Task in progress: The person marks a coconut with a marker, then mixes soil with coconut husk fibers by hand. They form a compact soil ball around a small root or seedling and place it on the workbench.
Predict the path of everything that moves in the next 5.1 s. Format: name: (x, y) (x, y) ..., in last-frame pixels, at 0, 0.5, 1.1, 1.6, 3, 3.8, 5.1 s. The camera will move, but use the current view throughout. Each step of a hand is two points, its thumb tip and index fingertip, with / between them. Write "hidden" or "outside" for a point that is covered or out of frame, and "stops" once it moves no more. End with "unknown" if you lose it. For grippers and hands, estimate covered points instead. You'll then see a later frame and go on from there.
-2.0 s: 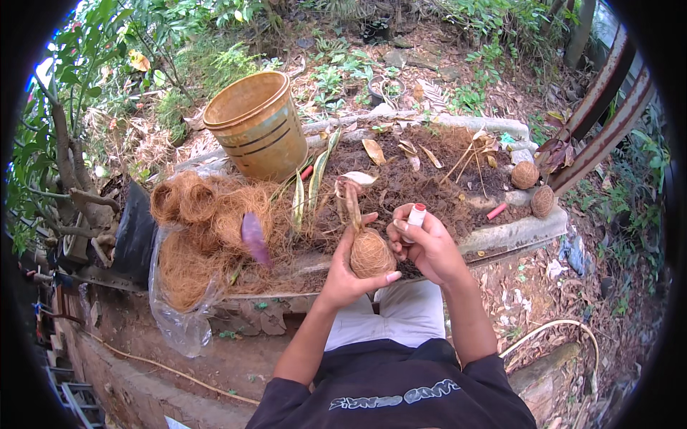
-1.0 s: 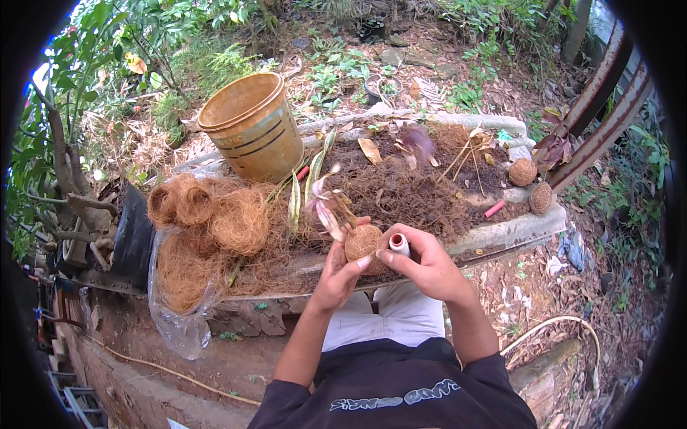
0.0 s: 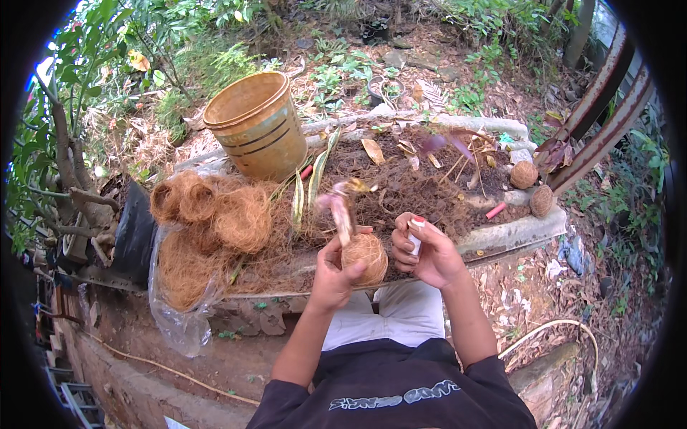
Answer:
coconut fiber ball with plant: (365, 258) (359, 243) (354, 243) (356, 240) (329, 254) (282, 271) (264, 251)
white thread spool with red core: (414, 236) (404, 235) (384, 284) (383, 281) (353, 235) (335, 304) (310, 257)
left hand: (361, 264)/(361, 227) (382, 265)/(358, 218) (365, 265)/(340, 218) (363, 269)/(343, 220) (340, 266)/(321, 230) (308, 266)/(277, 244) (260, 245)/(252, 225)
right hand: (417, 226)/(403, 228) (391, 243)/(385, 244) (368, 295)/(368, 287) (368, 295)/(367, 282) (346, 232)/(345, 247) (318, 305)/(326, 309) (311, 264)/(306, 248)

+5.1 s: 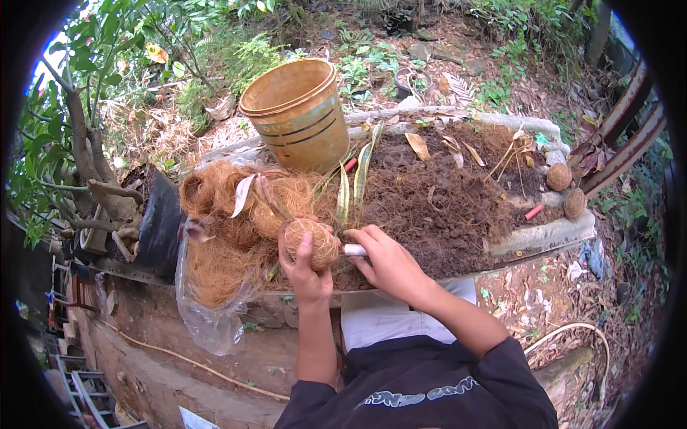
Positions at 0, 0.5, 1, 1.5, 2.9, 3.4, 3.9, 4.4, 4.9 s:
coconut fiber ball with plant: (311, 245) (324, 246) (498, 219) (563, 200) stops
left hand: (307, 238)/(295, 216) (305, 239)/(313, 215) (502, 233)/(486, 193) (558, 217)/(557, 186) (434, 204)/(431, 183) (393, 204)/(380, 178) (373, 189)/(369, 179) (374, 186)/(365, 183) (405, 194)/(400, 177)
right hand: (357, 258)/(352, 240) (370, 243)/(368, 229) (491, 246)/(505, 215) (559, 216)/(568, 208) (458, 206)/(455, 194) (446, 235)/(432, 217) (446, 234)/(433, 222) (407, 233)/(403, 215) (424, 202)/(425, 188)

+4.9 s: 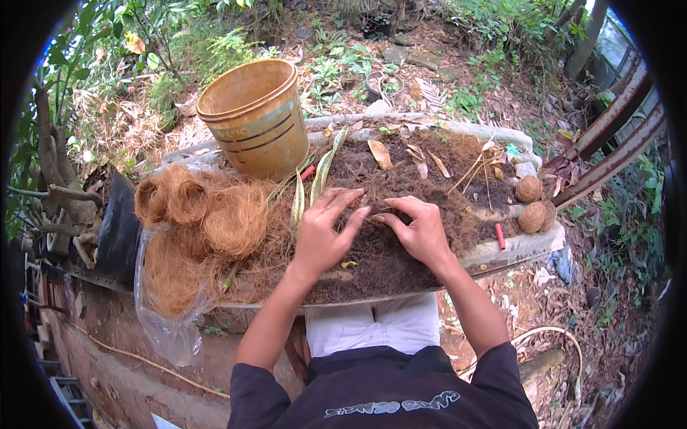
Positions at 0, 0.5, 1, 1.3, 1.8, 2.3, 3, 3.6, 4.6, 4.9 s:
left hand: (362, 210)/(357, 192) (320, 186)/(318, 165) (339, 198)/(329, 172) (343, 199)/(343, 177) (350, 201)/(350, 182) (339, 190)/(347, 178) (345, 200)/(337, 171) (336, 195)/(356, 189) (350, 203)/(373, 203) (340, 202)/(356, 198)
right hand: (383, 218)/(385, 203) (361, 248)/(356, 225) (358, 251)/(357, 226) (360, 246)/(358, 227) (372, 233)/(372, 222) (364, 261)/(354, 240) (381, 262)/(372, 247) (388, 255)/(377, 242) (381, 231)/(374, 220) (382, 227)/(373, 210)

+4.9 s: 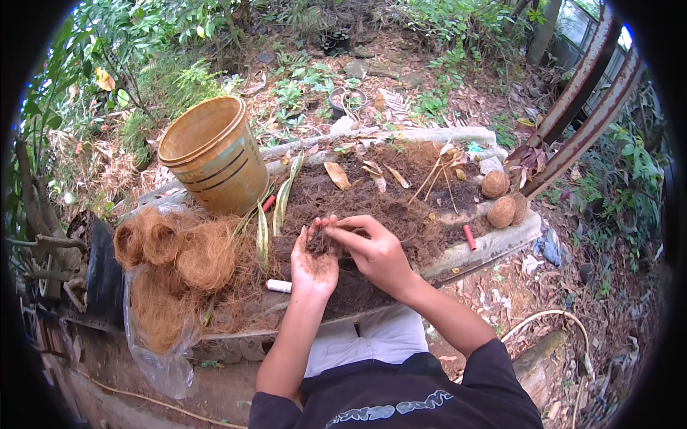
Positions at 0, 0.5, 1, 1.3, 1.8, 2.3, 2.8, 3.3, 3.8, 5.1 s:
clump of dark soil: (319, 242) (340, 244) (345, 242) (375, 221) (399, 203) (415, 207) (422, 211) (420, 212) (420, 213) (427, 200)
seedling with wilted brown leaves: (444, 164) (444, 164) (444, 164) (448, 162) (455, 161) (454, 160) (456, 163) (464, 158) (471, 157) (447, 166)
left hand: (302, 227)/(317, 222) (323, 228)/(339, 229) (329, 202)/(334, 237) (369, 195)/(374, 205) (391, 179)/(402, 185) (419, 188)/(425, 184) (423, 194)/(431, 193) (425, 194)/(431, 194) (425, 193)/(431, 195) (450, 183)/(445, 182)
right hand: (342, 247)/(330, 233) (349, 257)/(342, 244) (447, 193)/(455, 180) (451, 194)/(455, 187) (465, 188)/(464, 181) (459, 182)/(463, 173) (441, 178)/(442, 169) (465, 179)/(474, 173) (479, 175)/(487, 170) (468, 172)/(461, 163)

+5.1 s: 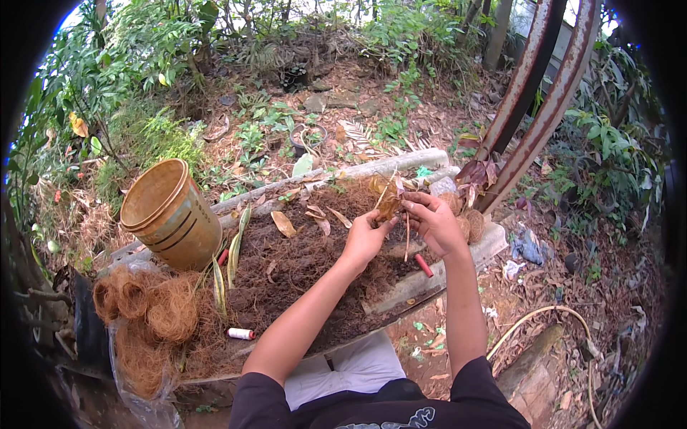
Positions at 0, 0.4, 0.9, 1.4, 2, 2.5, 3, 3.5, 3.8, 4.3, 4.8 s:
clump of dark soil: (374, 236) (364, 241) (341, 256) (299, 288) (285, 287) (286, 288) (288, 298) (279, 301) (271, 296) (274, 292) (270, 297)
seedling with wilted brown leaves: (389, 199) (361, 200) (353, 203) (322, 219) (287, 229) (267, 248) (268, 241) (241, 255) (222, 266) (224, 270) (230, 268)
left hand: (394, 215)/(391, 214) (385, 215)/(387, 222) (355, 227)/(365, 235) (299, 259)/(315, 261) (280, 273)/(288, 264) (276, 273)/(287, 265) (271, 275)/(288, 266) (267, 279)/(285, 268) (256, 276)/(273, 268) stops
right hand: (409, 202)/(402, 194) (420, 203)/(425, 195) (373, 238)/(373, 227) (349, 243)/(352, 231) (314, 266)/(317, 253) (292, 283)/(291, 270) (288, 289)/(288, 278) (284, 305)/(277, 287) (281, 300)/(272, 285) (287, 286)/(285, 274) (277, 305)/(271, 290)

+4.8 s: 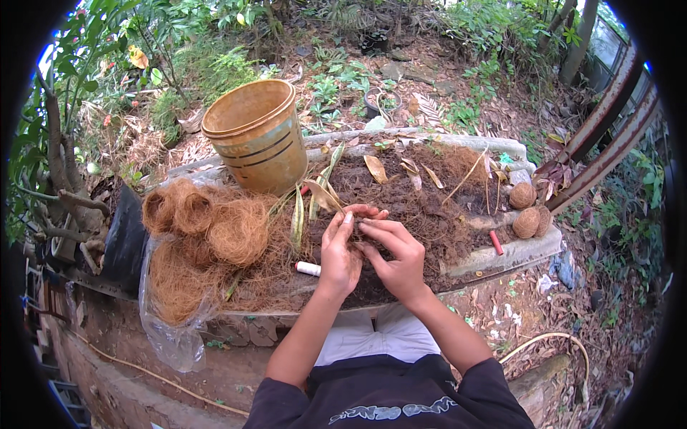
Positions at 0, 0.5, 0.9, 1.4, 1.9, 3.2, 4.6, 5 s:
clump of dark soil: (359, 235) (362, 238) (347, 217) (338, 230) (335, 238) (356, 242) (346, 243) (367, 238)
seedling with wilted brown leaves: (323, 196) (318, 197) (314, 165) (321, 174) (322, 181) (332, 192) (321, 195) (337, 194)
left hand: (349, 215)/(366, 206) (350, 213)/(371, 216) (335, 189)/(349, 212) (348, 209)/(348, 210) (342, 218)/(349, 221) (346, 221)/(367, 220) (351, 221)/(352, 237) (359, 224)/(374, 216)
right hand: (363, 245)/(364, 227) (364, 248)/(362, 235) (379, 227)/(374, 214) (359, 278)/(346, 256) (392, 268)/(381, 250) (366, 249)/(359, 232) (400, 218)/(399, 205) (393, 227)/(390, 214)

